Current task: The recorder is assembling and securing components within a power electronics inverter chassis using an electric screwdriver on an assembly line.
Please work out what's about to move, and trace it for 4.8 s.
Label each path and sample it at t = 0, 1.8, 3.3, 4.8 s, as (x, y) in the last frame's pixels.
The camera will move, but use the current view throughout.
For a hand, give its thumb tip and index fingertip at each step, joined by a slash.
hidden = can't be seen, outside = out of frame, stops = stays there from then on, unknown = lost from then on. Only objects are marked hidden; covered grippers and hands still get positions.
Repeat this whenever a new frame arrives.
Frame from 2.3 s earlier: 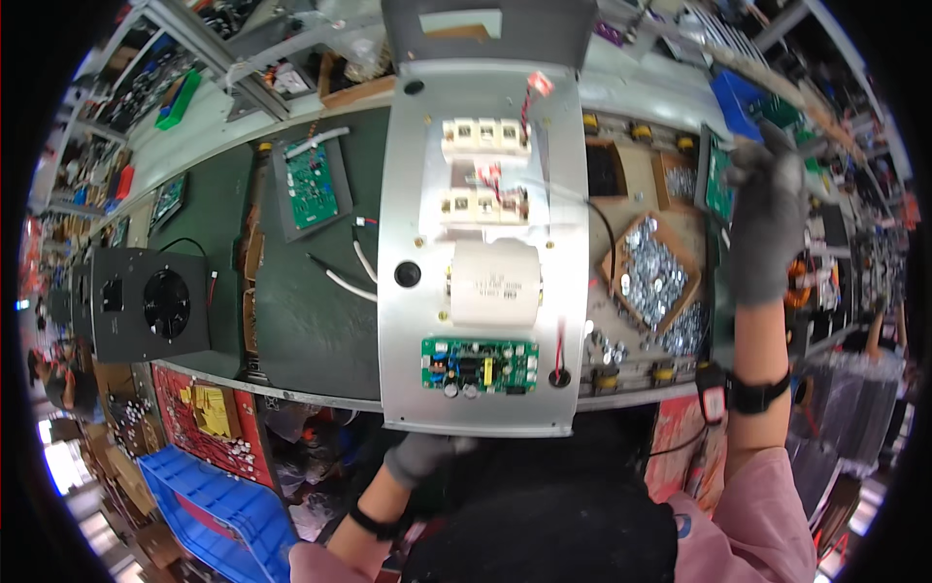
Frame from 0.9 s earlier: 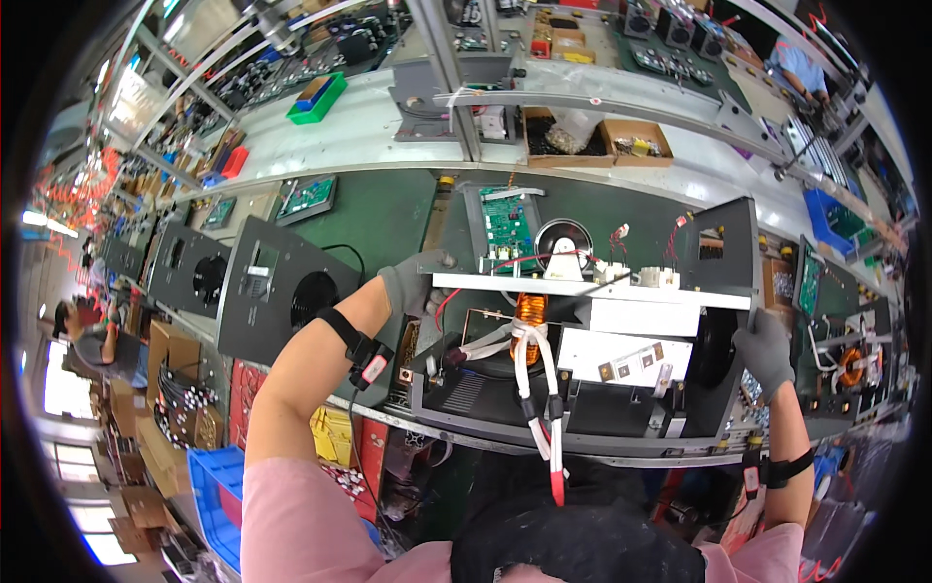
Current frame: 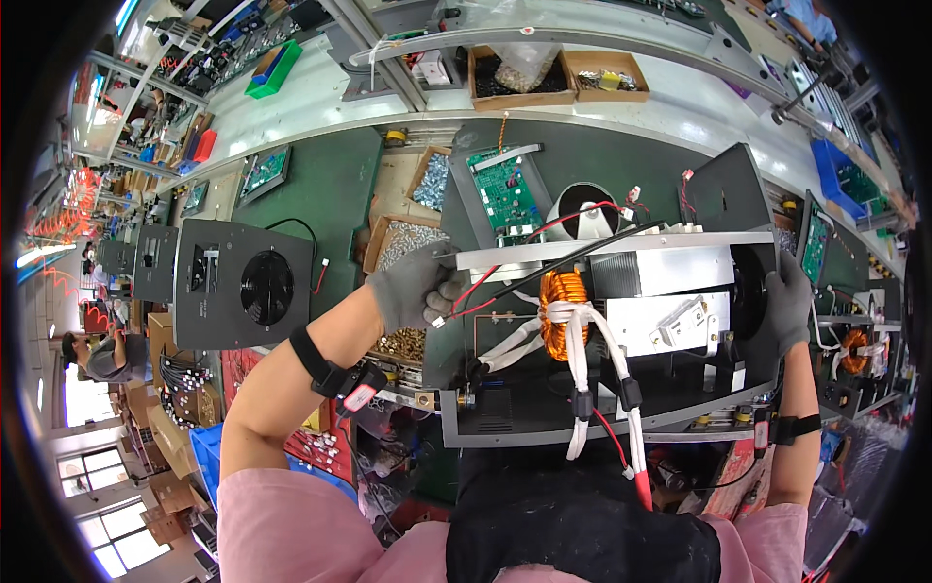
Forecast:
grey metal inverter chassis: (612, 324) (651, 325) stops
red power screwdriver: hidden (736, 498) (783, 564) hidden
thick white cable with red sleeve: (635, 423) (635, 423) (635, 423) (689, 247)
left hand: (461, 250)/(461, 276) (348, 328)/(348, 318) (650, 369)/(649, 390) (629, 297)/(637, 276)
right hand: (775, 274)/(777, 257) (745, 484)/(742, 481) outside/(833, 529) unknown

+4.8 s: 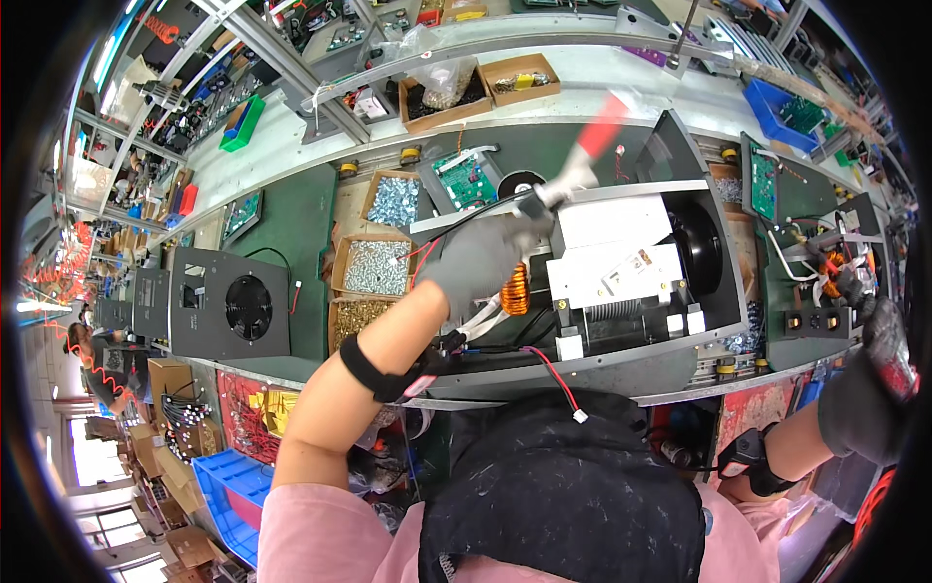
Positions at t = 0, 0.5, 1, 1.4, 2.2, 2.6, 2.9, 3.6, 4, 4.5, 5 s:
red power screwdriver: hidden hidden (859, 333) (791, 294) (646, 253) (623, 238) (665, 237) (745, 416) (692, 461) (526, 542) (269, 521)
thick white cable with red sleeve: (568, 178) (590, 295) stops
left hand: (532, 239)/(542, 223) (441, 281)/(437, 279) (470, 292)/(471, 311) (525, 289)/(541, 290) (524, 303)/(530, 309) (539, 301)/(546, 302) (495, 290)/(510, 289) (525, 260)/(547, 285) (500, 263)/(524, 289) (412, 347)/(436, 355) (300, 362)/(339, 373)

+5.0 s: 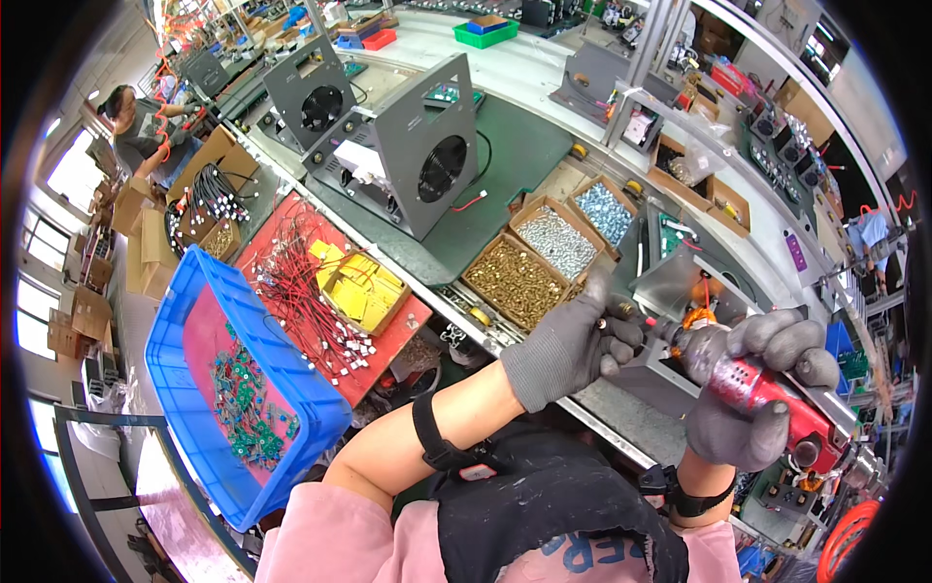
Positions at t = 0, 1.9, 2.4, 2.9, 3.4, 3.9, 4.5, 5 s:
red power screwdriver: (765, 396) hidden hidden (841, 427) (858, 451) (849, 406) (832, 396) (827, 399)
small circuit board with red wire: hidden hidden (246, 394) (592, 292) (799, 364) (736, 404) hidden hidden
left hand: (597, 272)/(623, 309) (288, 413)/(280, 411) (253, 382)/(255, 389) (604, 284)/(591, 265) (815, 357)/(805, 357) (753, 406)/(742, 402) (746, 412)/(731, 411) (757, 411)/(737, 408)

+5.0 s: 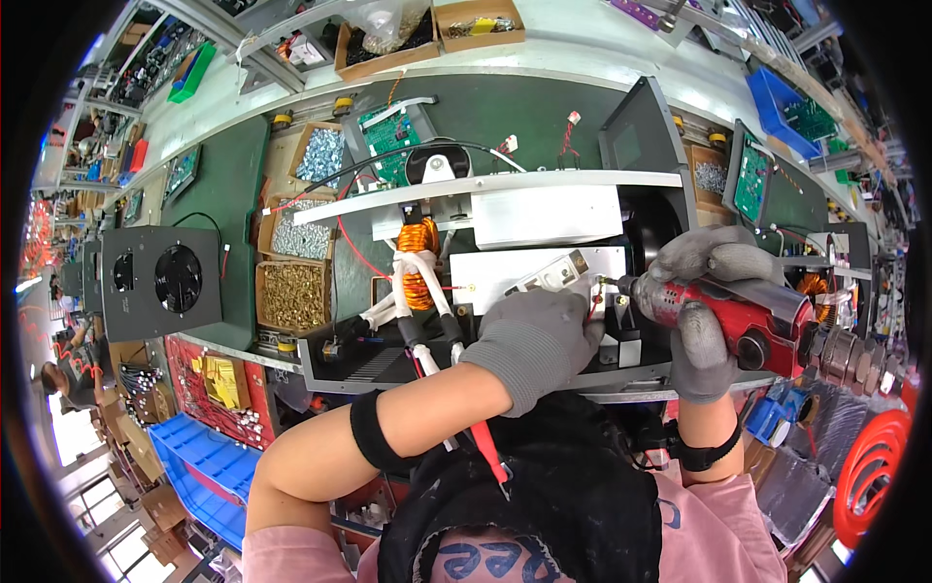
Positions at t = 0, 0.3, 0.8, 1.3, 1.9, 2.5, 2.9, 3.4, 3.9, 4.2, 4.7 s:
red power screwdriver: (725, 318) (713, 326) (698, 303) (711, 297) (715, 289) (713, 280) (712, 283) (710, 291) (732, 278) (736, 276) (744, 271)
small circuit board with red wire: hidden hidden hidden (564, 263) (576, 269) (562, 273) (566, 282) (552, 286) stops
left hand: (599, 326)/(563, 327) (595, 328)/(559, 332) (576, 327)/(555, 325) (542, 278)/(559, 233) (555, 286)/(576, 242) (528, 295)/(518, 252) (559, 297)/(528, 265) (438, 196)/(419, 179) (342, 315)/(344, 298) (346, 313)/(348, 302) (346, 320)/(349, 314)
right hand: (672, 301)/(718, 265) (659, 304)/(703, 276) (633, 274)/(665, 258) (634, 271)/(662, 254) (644, 270)/(670, 235) (642, 269)/(665, 232) (651, 265)/(676, 227) (678, 264)/(707, 218) (730, 262)/(745, 223) (737, 254)/(748, 218) (735, 247)/(745, 212)

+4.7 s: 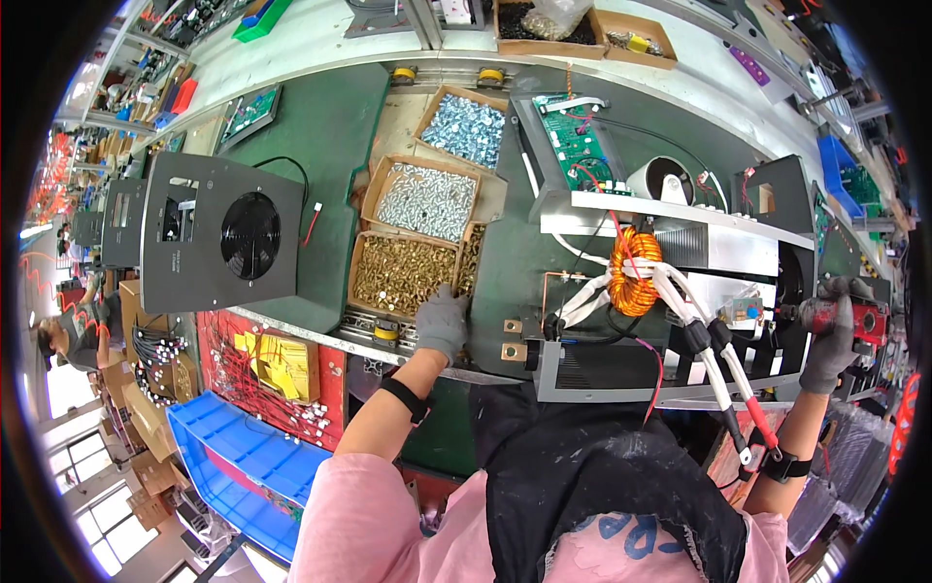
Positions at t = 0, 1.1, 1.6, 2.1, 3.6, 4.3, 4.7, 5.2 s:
red power screwdriver: (845, 318) (871, 367) (868, 364) hidden hidden (886, 417) (867, 377) (855, 354)
thick white cable with red sleeve: (737, 373) (737, 373) (737, 373) (737, 373) (737, 373) (679, 171) (757, 243) (733, 275)
brass screw: hidden (435, 274) hidden hidden (817, 355) (847, 326) (817, 311) (800, 294)
left hand: (459, 310)/(461, 304) (420, 273)/(441, 277) (407, 280)/(415, 267) (452, 312)/(453, 306) (778, 304)/(754, 336) (699, 123)/(695, 141) (754, 252)/(774, 225) (726, 257)/(729, 260)

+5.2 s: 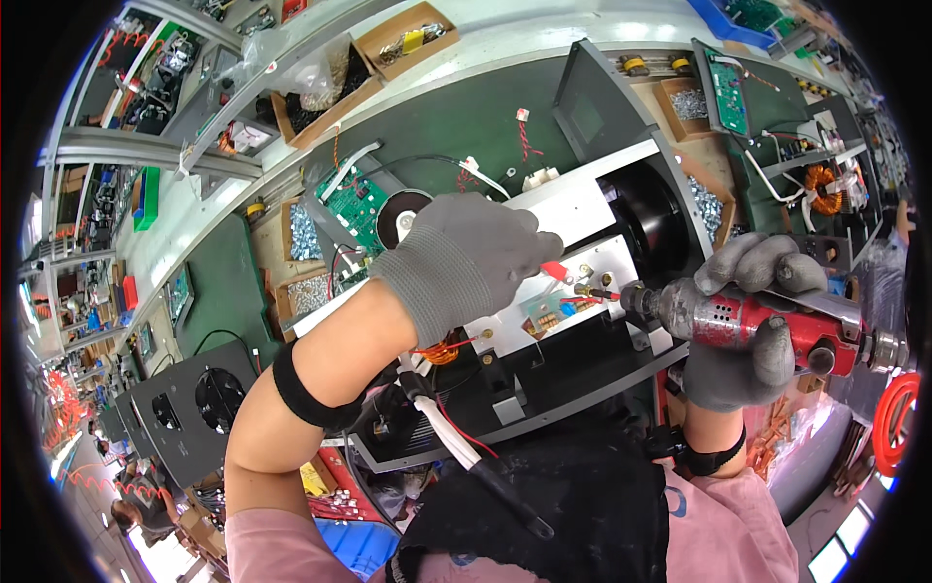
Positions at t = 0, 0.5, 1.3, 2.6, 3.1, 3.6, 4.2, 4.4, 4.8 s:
red power screwdriver: (757, 328) (705, 381) (720, 400) (725, 339) (726, 331) (730, 342) (723, 389) (710, 374) (672, 335)
small circuit board with red wire: (561, 313) (561, 313) (561, 313) (568, 332) (561, 329) (559, 321) (566, 316) (558, 315) (558, 315)
thick white cable with red sleeve: (542, 267) (550, 282) (562, 284) (565, 308) (565, 307) (553, 298) (566, 283) (561, 282) (553, 281)
brass screw: (582, 290) (559, 291) (580, 316) (584, 321) (582, 317) (582, 312) (568, 312) (548, 316) hidden
left hand: (511, 260)/(531, 251) (521, 264)/(535, 254) (540, 273)/(540, 262) (510, 329)/(515, 318) (528, 311)/(525, 298) (523, 297)/(523, 277) (540, 284)/(541, 267) (537, 270)/(538, 258) (530, 256)/(521, 250)
right hand: (770, 348)/(792, 259) (714, 419)/(759, 335) (726, 433)/(763, 353) (762, 331)/(760, 294) (764, 320)/(760, 290) (772, 344)/(776, 299) (698, 400)/(759, 312) (659, 371)/(716, 281) (588, 315)/(621, 235)

